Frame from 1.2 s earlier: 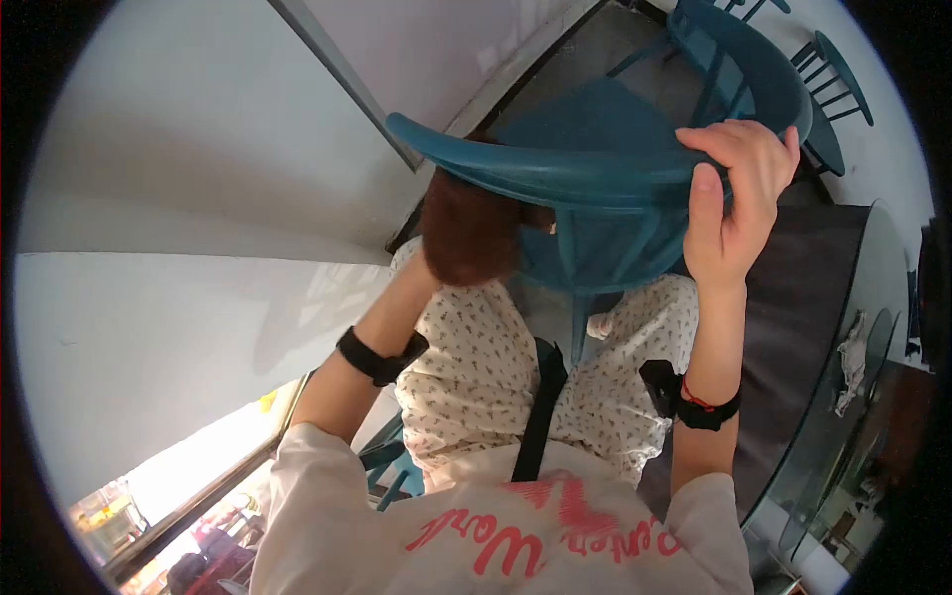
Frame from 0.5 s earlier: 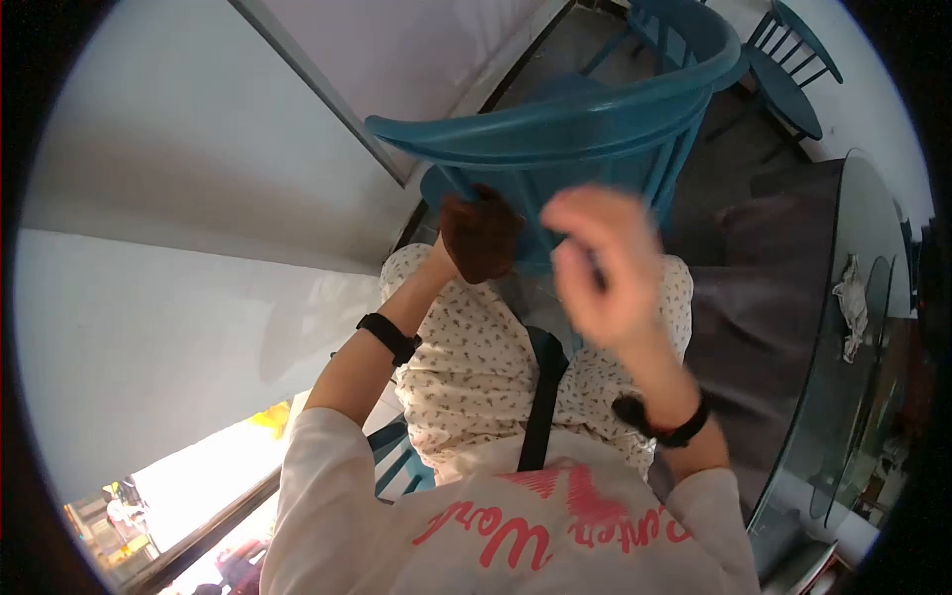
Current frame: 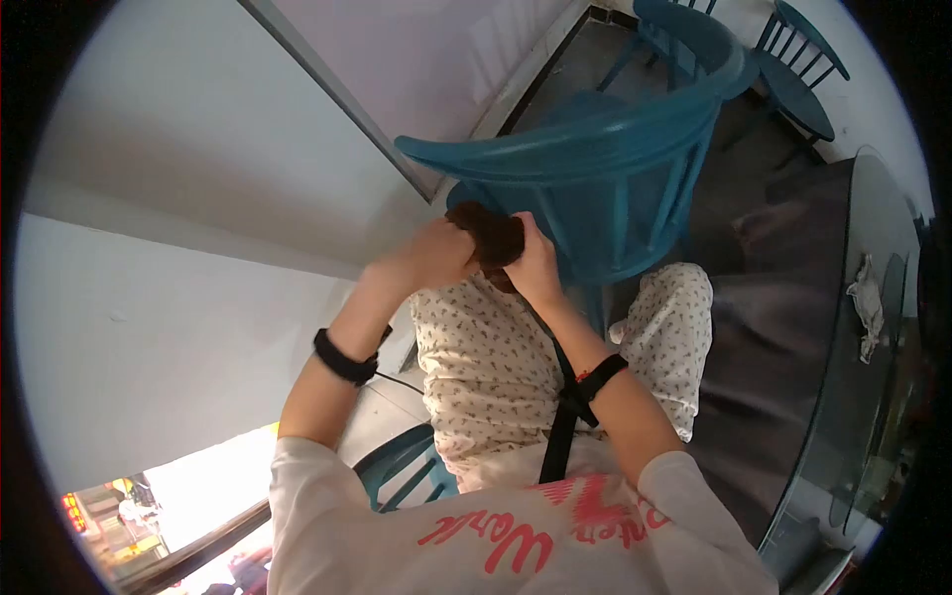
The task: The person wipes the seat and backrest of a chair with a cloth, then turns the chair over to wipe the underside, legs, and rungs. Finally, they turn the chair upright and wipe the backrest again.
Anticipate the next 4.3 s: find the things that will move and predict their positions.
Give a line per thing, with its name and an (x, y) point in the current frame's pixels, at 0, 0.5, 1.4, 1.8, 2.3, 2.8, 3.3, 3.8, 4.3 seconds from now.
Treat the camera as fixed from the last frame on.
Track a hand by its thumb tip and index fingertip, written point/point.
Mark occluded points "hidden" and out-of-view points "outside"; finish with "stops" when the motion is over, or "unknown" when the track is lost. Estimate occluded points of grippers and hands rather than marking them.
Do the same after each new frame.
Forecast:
teal spindle-back chair: (583, 181) (599, 163) (592, 170) (609, 177) (604, 190) (576, 187) (511, 198) (533, 191) (539, 171)
brown cloth: (489, 238) (507, 253) (493, 215) (534, 278) (568, 309) (539, 282) (484, 249) (529, 264) (575, 281)
left hand: (467, 262)/(463, 254) (537, 109)/(520, 107) (533, 107)/(523, 121) (579, 138)/(551, 154) (590, 153)/(561, 159) (565, 131)/(549, 126) (576, 156)/(538, 174) (532, 110)/(516, 131) (485, 68)/(464, 106)
right hand: (489, 247)/(511, 216) (533, 272)/(532, 226) (479, 222)/(494, 190) (541, 278)/(557, 242) (577, 323)/(574, 278) (550, 291)/(549, 250) (501, 283)/(493, 256) (481, 263)/(466, 250) (607, 288)/(588, 262)

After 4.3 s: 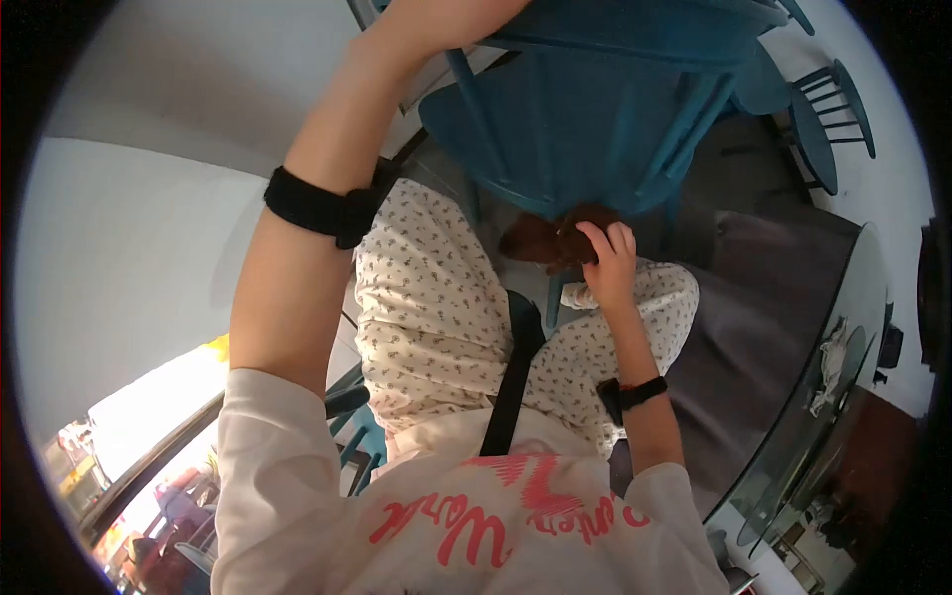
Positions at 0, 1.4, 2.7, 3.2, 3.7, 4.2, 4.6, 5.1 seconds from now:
teal spindle-back chair: (580, 104) (619, 105) (674, 126) (670, 141) (673, 132) (662, 136) (655, 116) (665, 135)
brown cloth: (558, 238) (534, 226) (524, 203) (580, 254) (638, 190) (599, 231) (635, 186) (590, 227)
left hand: outside outside (651, 29)/(597, 50) (630, 22)/(556, 49) (624, 19)/(558, 53) (625, 15)/(558, 48) (616, 3)/(553, 37) (634, 16)/(569, 45)
right hand: (590, 255)/(581, 223) (542, 213)/(564, 165) (549, 213)/(580, 181) (592, 266)/(609, 232) (637, 165)/(669, 138) (605, 223)/(622, 195) (630, 147)/(653, 118) (598, 213)/(626, 194)

